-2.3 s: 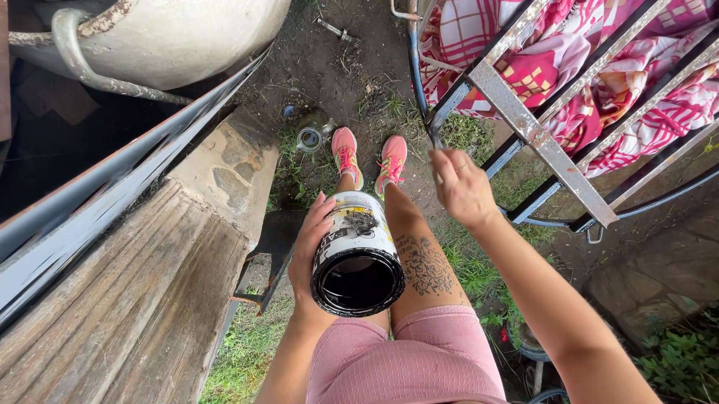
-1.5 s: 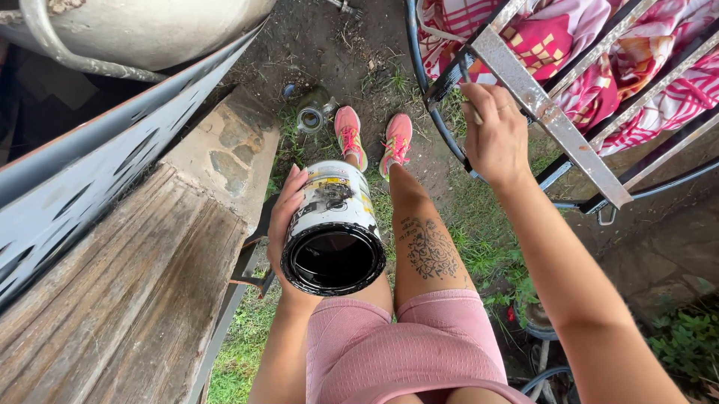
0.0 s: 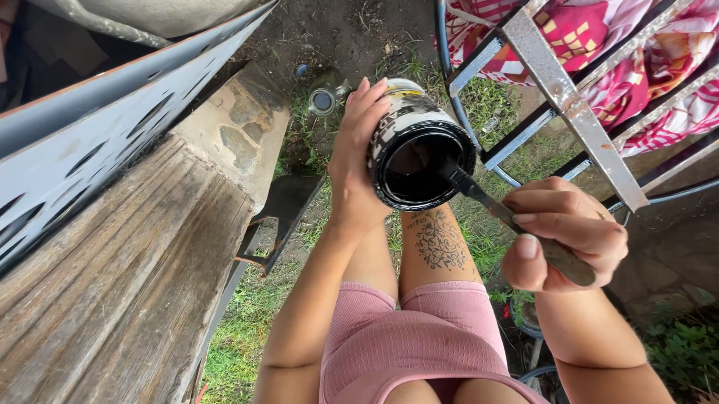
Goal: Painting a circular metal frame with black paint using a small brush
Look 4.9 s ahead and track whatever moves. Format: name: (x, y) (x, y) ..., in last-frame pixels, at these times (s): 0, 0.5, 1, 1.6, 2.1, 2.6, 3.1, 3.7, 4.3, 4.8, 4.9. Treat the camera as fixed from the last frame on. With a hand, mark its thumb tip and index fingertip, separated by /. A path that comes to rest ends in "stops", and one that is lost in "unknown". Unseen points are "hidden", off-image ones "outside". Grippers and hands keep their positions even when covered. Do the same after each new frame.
open white can of black paint: (418, 146) (480, 154) (474, 153) (465, 148) (382, 155) (379, 175) (374, 178) (367, 176) (360, 187) (344, 195) (343, 194)
small paintbrush: (511, 220) (559, 226) (563, 226) (548, 161) (515, 93) (499, 77) (524, 63) (511, 82) outside outside (439, 13)
left hand: (419, 151)/(386, 106) (460, 159)/(446, 117) (463, 156)/(444, 117) (460, 147)/(438, 107) (385, 152)/(348, 124) (370, 168)/(346, 141) (368, 173)/(341, 143) (357, 171)/(333, 141) (355, 189)/(324, 161) (345, 204)/(309, 173) (340, 201)/(308, 172)
right hand: (527, 235)/(519, 218) (570, 241)/(565, 217) (582, 241)/(573, 235) (583, 139)/(576, 160) (548, 74)/(535, 86) (521, 59)/(510, 67) (543, 68)/(539, 68) (509, 91)/(512, 86) outside outside (436, 32)/(457, 17)

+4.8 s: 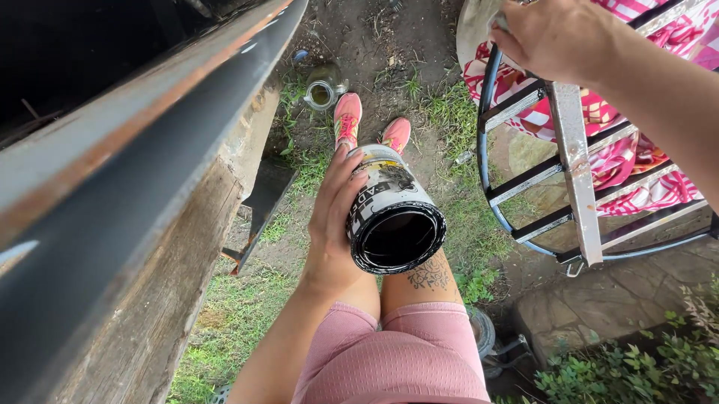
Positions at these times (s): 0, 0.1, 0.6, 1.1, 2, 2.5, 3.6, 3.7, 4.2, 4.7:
open white can of black paint: (393, 210) (393, 209) (389, 214) (394, 219) (402, 231) (418, 232) (476, 237) (473, 238) (459, 258) (532, 287)
small paintbrush: (501, 27) (489, 48) (498, 48) (504, 16) (541, 98) (564, 148) (458, 183) (494, 155) (543, 229) (570, 391)
left hand: (387, 218)/(364, 179) (383, 214)/(363, 178) (378, 216)/(360, 180) (392, 228)/(365, 186) (397, 235)/(375, 197) (405, 222)/(396, 191) (482, 238)/(497, 202) (481, 242)/(495, 209) (474, 257)/(486, 225) (521, 283)/(536, 263)
right hand: (494, 32)/(525, 36) (483, 65)/(502, 56) (485, 44)/(508, 71) (499, 29)/(504, 40) (522, 13)/(532, 20) (577, 153)/(575, 145) (450, 180)/(468, 165) (480, 161)/(502, 147) (552, 227)/(542, 221) outside/(565, 387)

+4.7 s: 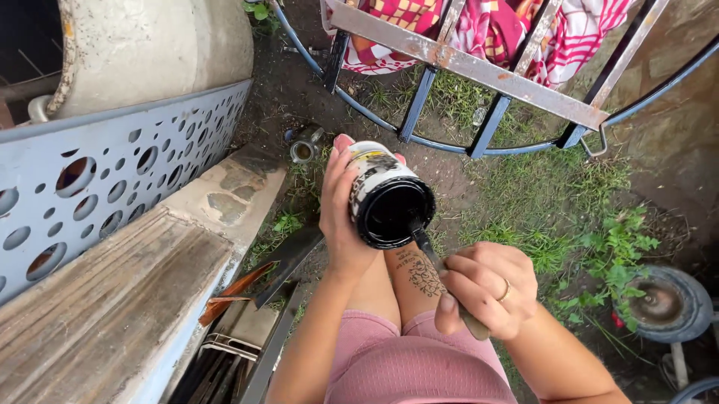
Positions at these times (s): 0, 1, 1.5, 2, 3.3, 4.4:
open white can of black paint: (389, 195) (323, 217) (294, 245) (286, 233) (277, 193) (343, 229)
small paintbrush: (443, 274) (444, 164) (357, 124) (352, 129) (353, 141) (361, 200)
left hand: (387, 197)/(354, 172) (348, 209)/(281, 198) (343, 243)/(290, 220) (334, 238)/(280, 215) (326, 216)/(267, 190) (381, 242)/(332, 223)
right hand: (451, 292)/(444, 273) (478, 162)/(461, 162) (370, 129)/(364, 131) (366, 138)/(361, 139) (362, 145)/(357, 145) (366, 191)/(363, 196)

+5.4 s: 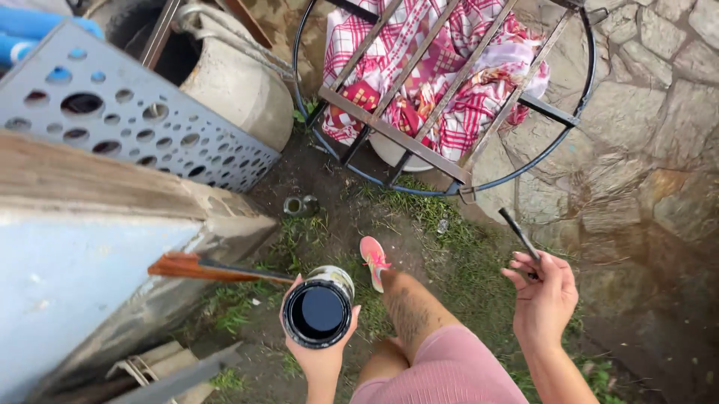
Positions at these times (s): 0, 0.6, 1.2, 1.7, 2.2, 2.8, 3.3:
open white can of black paint: (320, 307) (406, 329) (492, 284) (569, 242) (681, 260) (688, 265) (627, 263)
small paintbrush: (524, 241) (654, 215) outside outside outside outside outside
left hand: (356, 310)/(298, 285) (442, 325)/(375, 325) unknown
right hand: (544, 258)/(538, 258) (684, 227)/(678, 226) outside outside outside outside outside

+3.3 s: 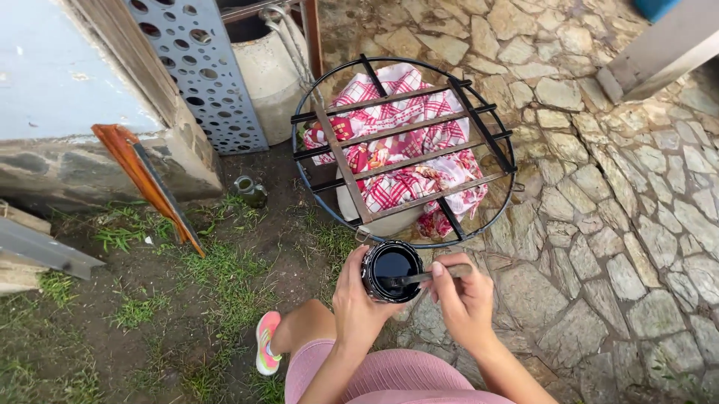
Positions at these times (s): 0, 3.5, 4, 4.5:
open white can of black paint: (392, 272) hidden hidden (235, 125)
small paintbrush: (425, 276) hidden hidden (292, 170)
right hand: (440, 264)/(439, 272) (302, 147)/(302, 140) (303, 146)/(307, 141) (290, 183)/(292, 178)

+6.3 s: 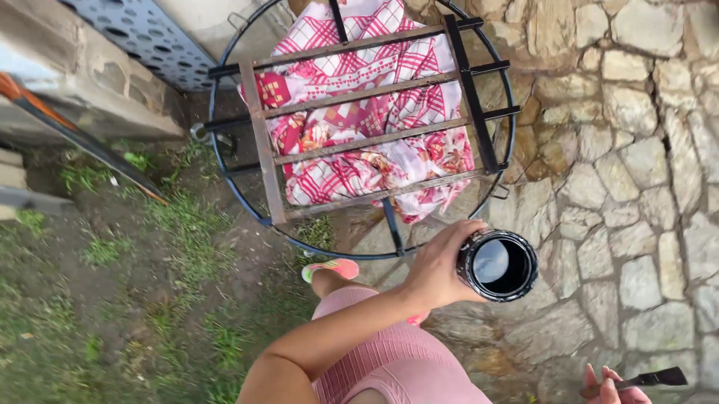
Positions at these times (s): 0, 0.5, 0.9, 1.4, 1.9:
open white can of black paint: (497, 265) (533, 295) (552, 242) (564, 203) (555, 212)
small paintbrush: (635, 382) outside outside outside (708, 9)
left hand: (492, 297)/(483, 228) (545, 322)/(510, 266) (565, 265)/(525, 219) (588, 219)/(526, 188) (580, 208)/(521, 225)
right hand: (611, 377)/(602, 373) outside outside outside outside

